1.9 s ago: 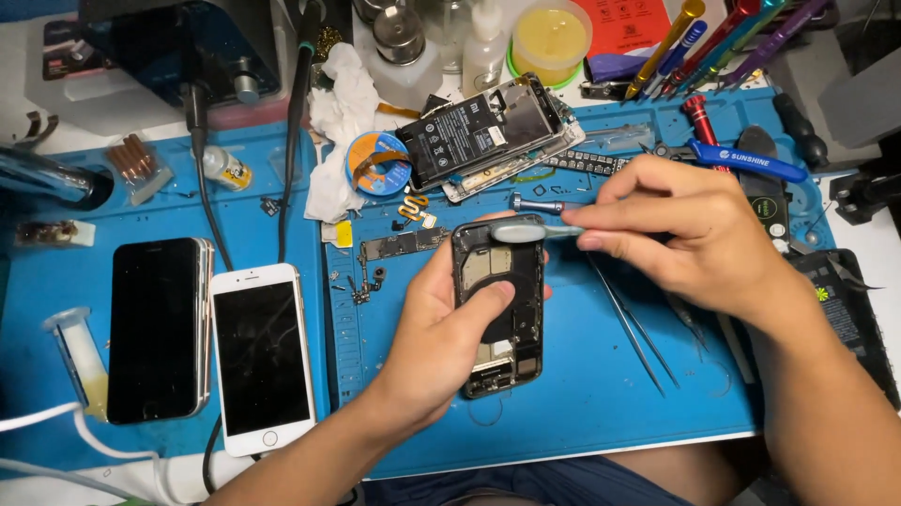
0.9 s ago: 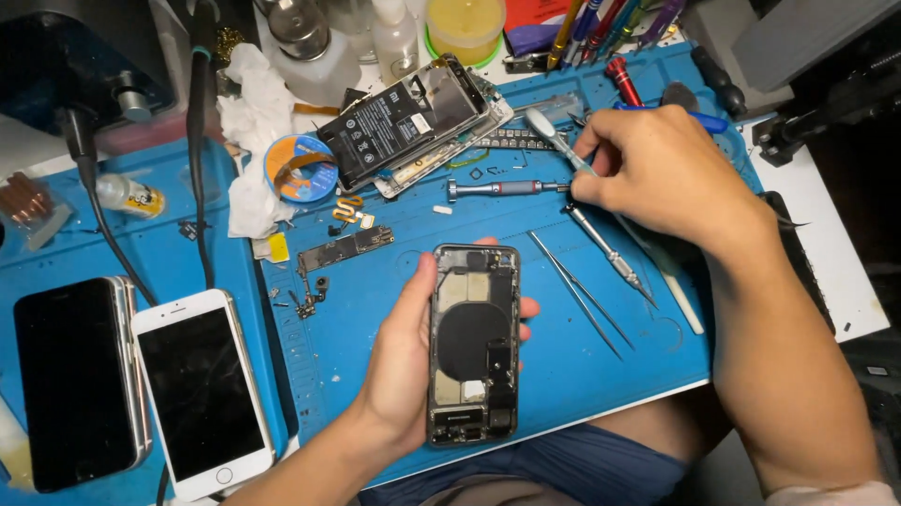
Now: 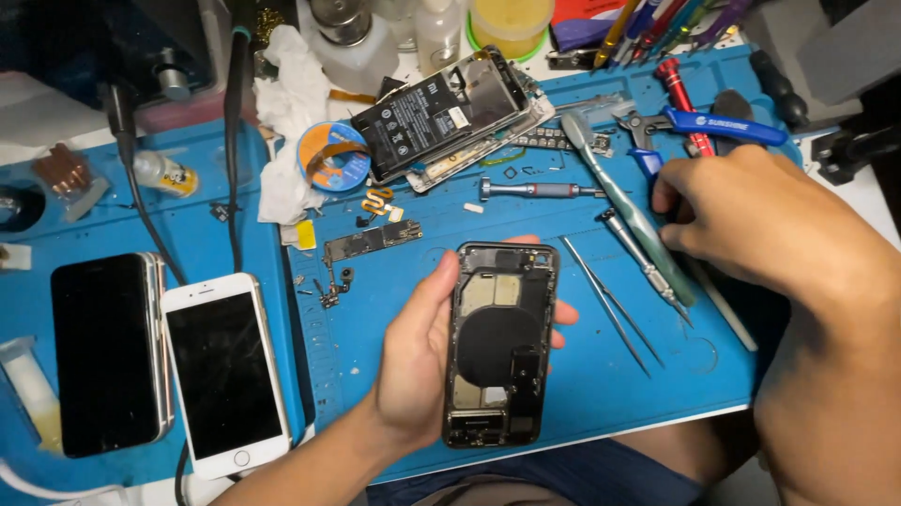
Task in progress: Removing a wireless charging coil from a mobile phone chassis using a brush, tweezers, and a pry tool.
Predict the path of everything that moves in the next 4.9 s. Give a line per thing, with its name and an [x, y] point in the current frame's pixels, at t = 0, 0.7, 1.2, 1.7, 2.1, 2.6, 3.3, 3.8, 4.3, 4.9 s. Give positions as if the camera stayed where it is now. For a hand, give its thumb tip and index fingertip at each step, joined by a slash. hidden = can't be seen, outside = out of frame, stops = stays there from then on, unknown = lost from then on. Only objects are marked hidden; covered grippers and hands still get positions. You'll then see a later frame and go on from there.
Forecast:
open phone chassis with charging coil: [500, 344] [494, 336] [487, 326] [485, 325] [488, 335] [490, 346] [487, 332] [491, 318] [491, 317] [502, 329]
white-handled blade pry tool: [705, 284] [600, 226] [486, 188] [529, 254] [575, 281] [562, 288] [570, 284] [555, 292] [546, 298] [460, 269]
left hand: [451, 254]/[544, 250] [431, 255]/[535, 255] [419, 261]/[523, 250] [414, 262]/[517, 241] [419, 251]/[500, 208] [419, 244]/[503, 222] [423, 244]/[494, 214] [419, 257]/[481, 212] [422, 257]/[484, 211] [444, 257]/[502, 219]
right hand: [674, 239]/[670, 218] [606, 200]/[590, 187] [533, 171]/[508, 159] [544, 225]/[520, 202] [567, 223]/[523, 197] [545, 240]/[517, 216] [562, 244]/[514, 217] [520, 263]/[502, 241] [505, 262]/[494, 242] [491, 275]/[478, 257]

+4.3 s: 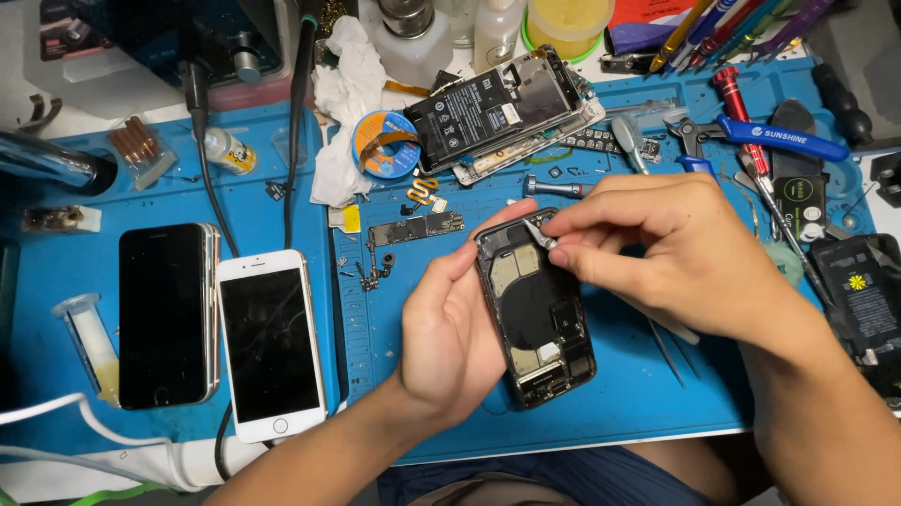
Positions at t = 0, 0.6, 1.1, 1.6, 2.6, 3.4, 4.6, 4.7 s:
open phone chassis with charging coil: [535, 309] [544, 323] [545, 332] [542, 335] [537, 336] stops
white-handled blade pry tool: [617, 284] [529, 252] [535, 261] [529, 268] [521, 286] [521, 314] [522, 340] [522, 343]
left hand: [472, 245]/[533, 205] [493, 247]/[550, 215] [497, 248]/[564, 220] [504, 257]/[567, 232] [497, 256]/[561, 234] [495, 258]/[556, 238] [489, 259]/[545, 234] [486, 260]/[544, 235]
right hand: [553, 255]/[544, 236] [541, 267]/[529, 248] [551, 279]/[537, 255] [548, 288]/[531, 265] [540, 303]/[522, 281] [532, 334]/[509, 310] [531, 349]/[512, 335] [532, 360]/[510, 344]

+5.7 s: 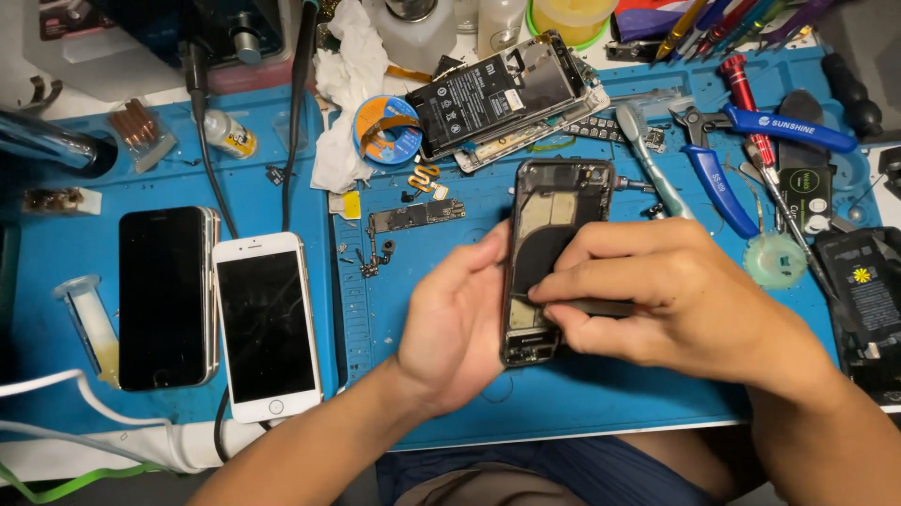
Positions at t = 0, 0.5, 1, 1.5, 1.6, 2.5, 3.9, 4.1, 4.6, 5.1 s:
open phone chassis with charging coil: [555, 261] [554, 261] [546, 258] [549, 258] [549, 255] [511, 191] [550, 160] [558, 153] [542, 151] [542, 169]
white-handled blade pry tool: [591, 306] [574, 316] [561, 350] [558, 348] [558, 344] [626, 214] [675, 237] [680, 257] [702, 222] [669, 245]
left hand: [502, 241]/[553, 222] [510, 232]/[576, 222] [510, 232]/[590, 229] [510, 229]/[595, 232] [508, 228]/[593, 228] [498, 231]/[512, 163] [537, 268]/[531, 270] [529, 261]/[530, 262] [522, 249]/[544, 204] [523, 249]/[543, 206]
right hand: [549, 318]/[535, 296] [543, 321]/[527, 300] [534, 362]/[507, 340] [534, 358]/[511, 342] [530, 353]/[518, 340] [572, 230]/[568, 179] [616, 214]/[618, 193] [628, 218]/[641, 198] [693, 166]/[665, 130] [579, 293]/[551, 273]

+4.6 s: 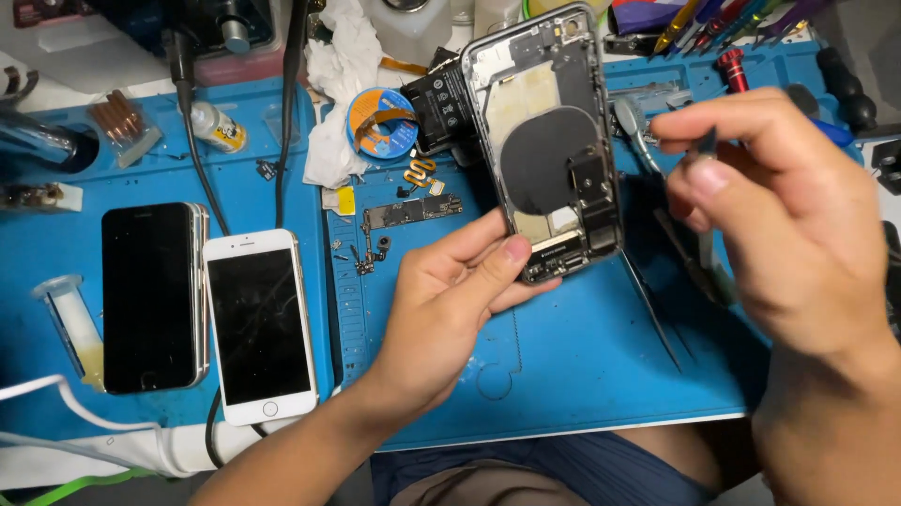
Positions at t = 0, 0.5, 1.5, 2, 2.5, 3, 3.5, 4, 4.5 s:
open phone chassis with charging coil: [543, 146] [542, 165] [540, 181] [544, 190] [555, 195] [558, 192] [552, 184] [539, 180] [558, 195]
white-handled blade pry tool: [705, 218] [673, 241] [657, 250] [651, 252] [658, 251] [659, 253] [655, 252] [647, 249] [657, 250]
left hand: [523, 247]/[545, 200] [524, 246]/[542, 202] [521, 255]/[536, 213] [521, 258]/[540, 224] [524, 263]/[547, 228] [523, 260]/[545, 222] [523, 260]/[542, 219] [517, 253]/[537, 212] [529, 262]/[546, 222]
right hand: [696, 161]/[667, 125] [581, 291]/[553, 271] [544, 290]/[538, 276] [540, 292]/[535, 281] [544, 293]/[538, 288] [545, 292]/[539, 283] [548, 290]/[538, 272] [545, 292]/[531, 275] [547, 299]/[564, 300]

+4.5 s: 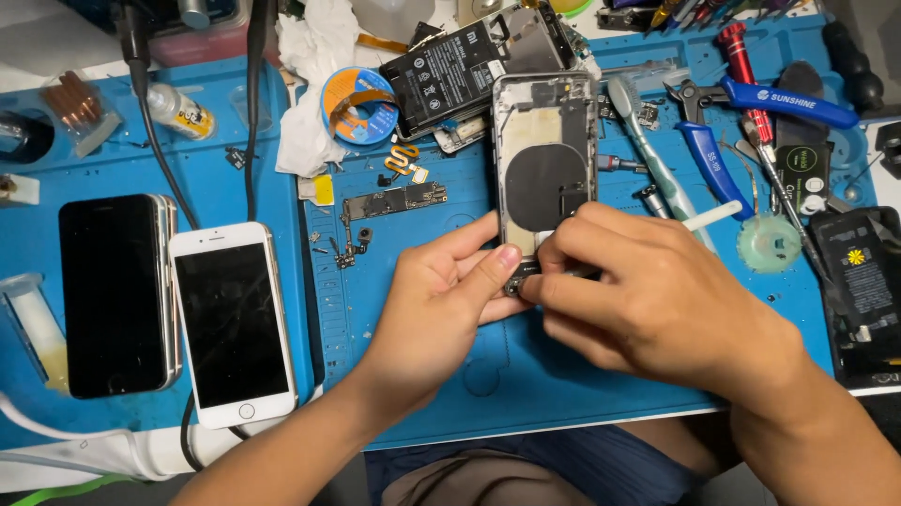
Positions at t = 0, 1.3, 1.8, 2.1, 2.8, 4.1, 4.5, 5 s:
open phone chassis with charging coil: [546, 183] [565, 208] [543, 164] [556, 177] [558, 184] [534, 200] [549, 214] [574, 247]
white-handled blade pry tool: [650, 242] [686, 224] [638, 176] [688, 252] [714, 195] hidden [656, 230] [641, 249]
left hand: [516, 254]/[535, 211] [507, 233]/[540, 224] [467, 206]/[494, 188] [481, 213]/[509, 193] [483, 216]/[513, 193] [458, 226]/[507, 204] [478, 235]/[534, 208] [505, 254]/[575, 205]
right hand: [534, 295]/[552, 295] [580, 256]/[555, 236] [643, 175]/[641, 176] [655, 179]/[648, 189] [622, 196]/[655, 154] [618, 223]/[620, 120] [555, 291]/[521, 267] [517, 308]/[504, 285]

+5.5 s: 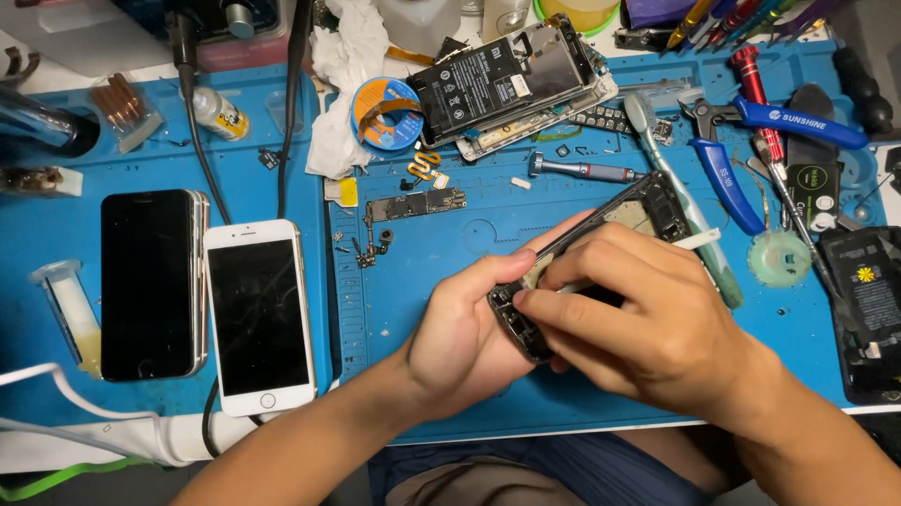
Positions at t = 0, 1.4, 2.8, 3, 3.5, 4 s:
open phone chassis with charging coil: [591, 260] [581, 246] [571, 225] [567, 218] [602, 208] [602, 228]
white-handled blade pry tool: [650, 254] [648, 262] [683, 233] [688, 232] [767, 160] [783, 154]
left hand: [530, 258]/[593, 219] [516, 243]/[581, 204] [507, 219]/[559, 178] [504, 221]/[556, 170] [508, 260]/[554, 167] [531, 320]/[548, 213]
right hand: [543, 317]/[526, 299] [549, 328]/[530, 312] [561, 323]/[563, 307] [574, 328]/[566, 304] [828, 165]/[828, 144] [798, 149]/[811, 113]

